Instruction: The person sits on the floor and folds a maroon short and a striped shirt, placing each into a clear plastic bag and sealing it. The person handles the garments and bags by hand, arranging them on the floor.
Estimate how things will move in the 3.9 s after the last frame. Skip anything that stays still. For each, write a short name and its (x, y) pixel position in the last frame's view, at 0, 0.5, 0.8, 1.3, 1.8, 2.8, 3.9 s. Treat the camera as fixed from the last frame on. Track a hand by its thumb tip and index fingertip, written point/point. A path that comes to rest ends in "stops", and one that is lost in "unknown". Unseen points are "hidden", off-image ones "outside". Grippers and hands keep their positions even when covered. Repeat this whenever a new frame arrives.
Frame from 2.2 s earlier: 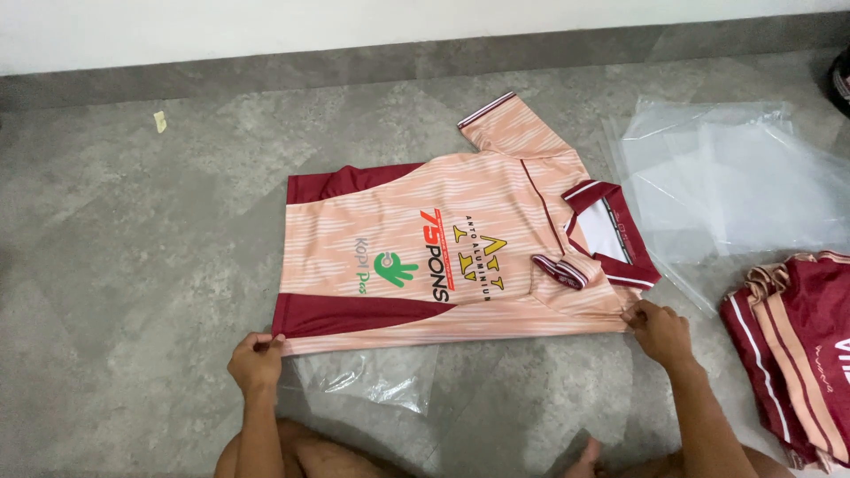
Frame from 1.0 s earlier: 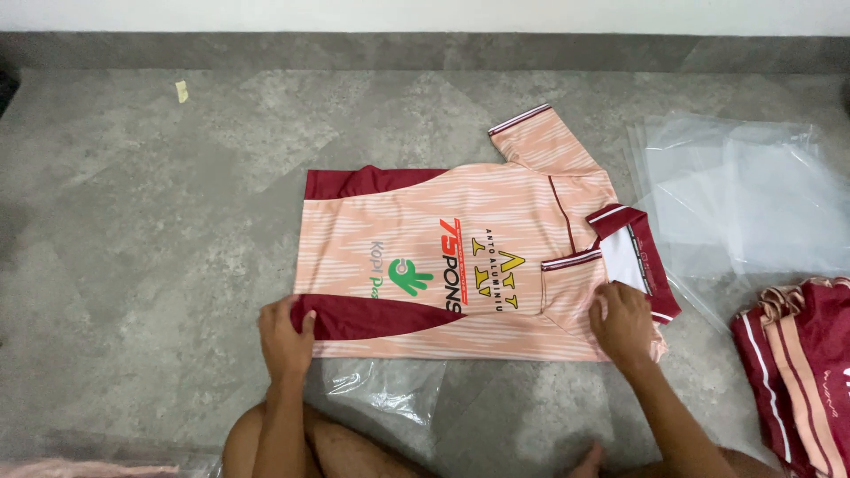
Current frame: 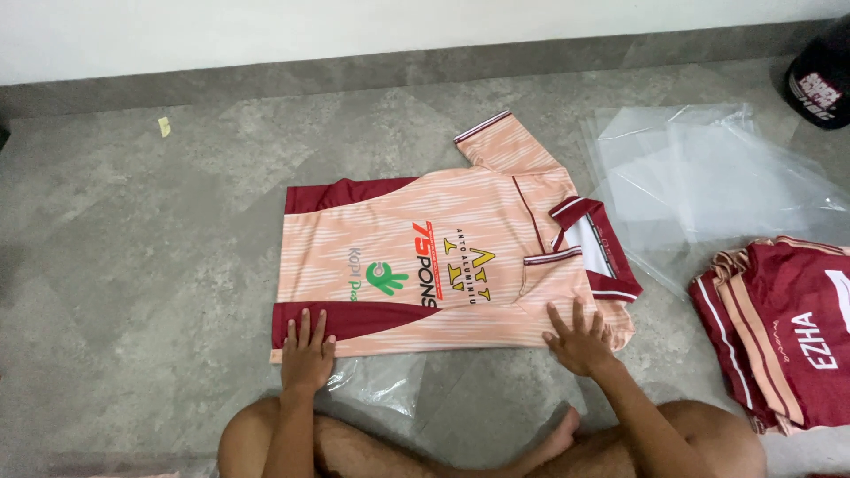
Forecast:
left hand: (332, 335)/(321, 311) (348, 335)/(335, 307) (336, 319)/(332, 297) (317, 308)/(317, 310) (303, 321)/(284, 305) (377, 313)/(365, 284) (324, 308)/(304, 290)
right hand: (545, 333)/(552, 304) (533, 293)/(530, 264) (555, 277)/(554, 248) (558, 252)/(551, 246) (587, 263)/(596, 278) (609, 338)/(611, 335) (535, 274)/(537, 250)

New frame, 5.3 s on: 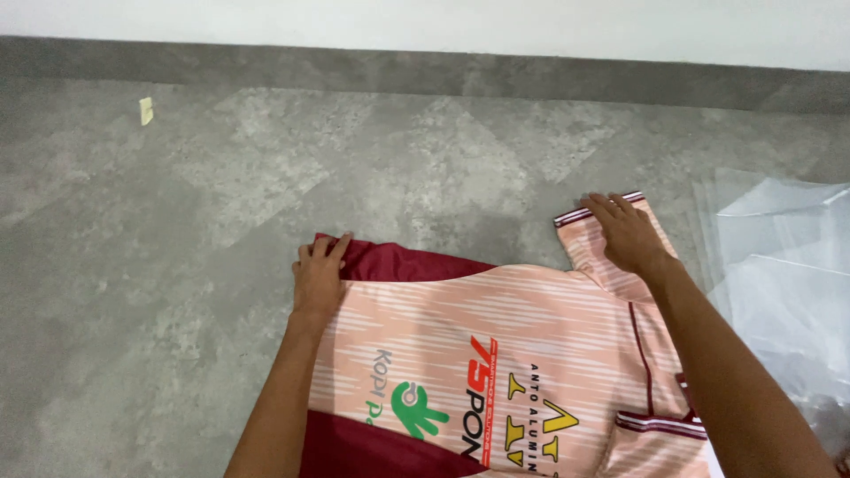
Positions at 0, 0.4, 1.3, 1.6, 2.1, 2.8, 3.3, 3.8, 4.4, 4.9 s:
peach striped shirt with maroon trim: (506, 412) (512, 427) (506, 463) (506, 455) (505, 434) (503, 450) (505, 449) (513, 460) (523, 461) (508, 451)
left hand: (343, 279)/(349, 242) (331, 288)/(329, 280) (287, 404)/(305, 389) (305, 342)/(303, 318) (311, 334)/(299, 316) (280, 391)/(285, 388) (312, 426)/(295, 396) outside outside (617, 449)/(589, 400)
right hand: (606, 237)/(585, 206) (624, 255)/(623, 231) outside (718, 369)/(736, 358) (732, 355)/(747, 351) outside outside outside outside (712, 453)/(742, 450)

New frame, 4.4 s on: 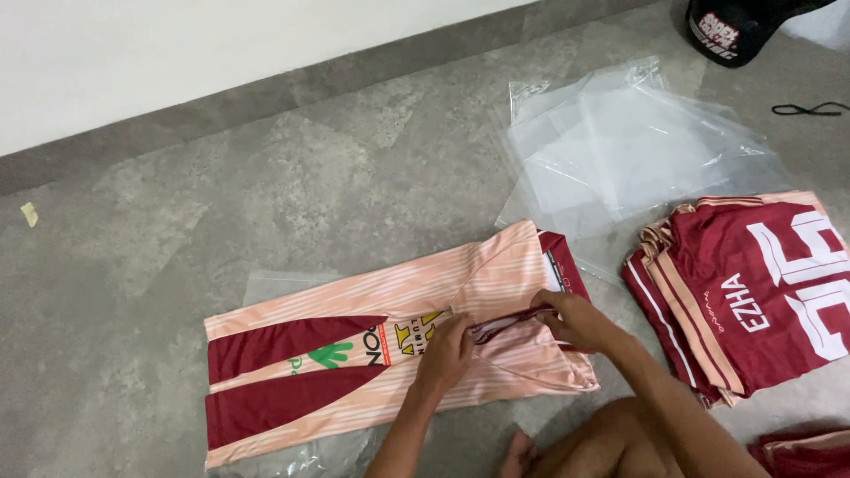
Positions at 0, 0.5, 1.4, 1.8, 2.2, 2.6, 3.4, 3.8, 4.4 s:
left hand: (469, 332)/(473, 326) (465, 306)/(439, 282) (500, 330)/(487, 312) (500, 326)/(486, 313) (486, 334)/(469, 284) (479, 329)/(478, 322) (480, 336)/(470, 323) (469, 331)/(465, 316) (483, 349)/(488, 348)
right hand: (538, 317)/(533, 308) (526, 283)/(544, 272) (526, 326)/(529, 310) (535, 328)/(523, 279) (513, 317)/(511, 308) (525, 308)/(518, 311) (518, 319)/(525, 304) (535, 311)/(536, 298) (554, 319)/(544, 305)

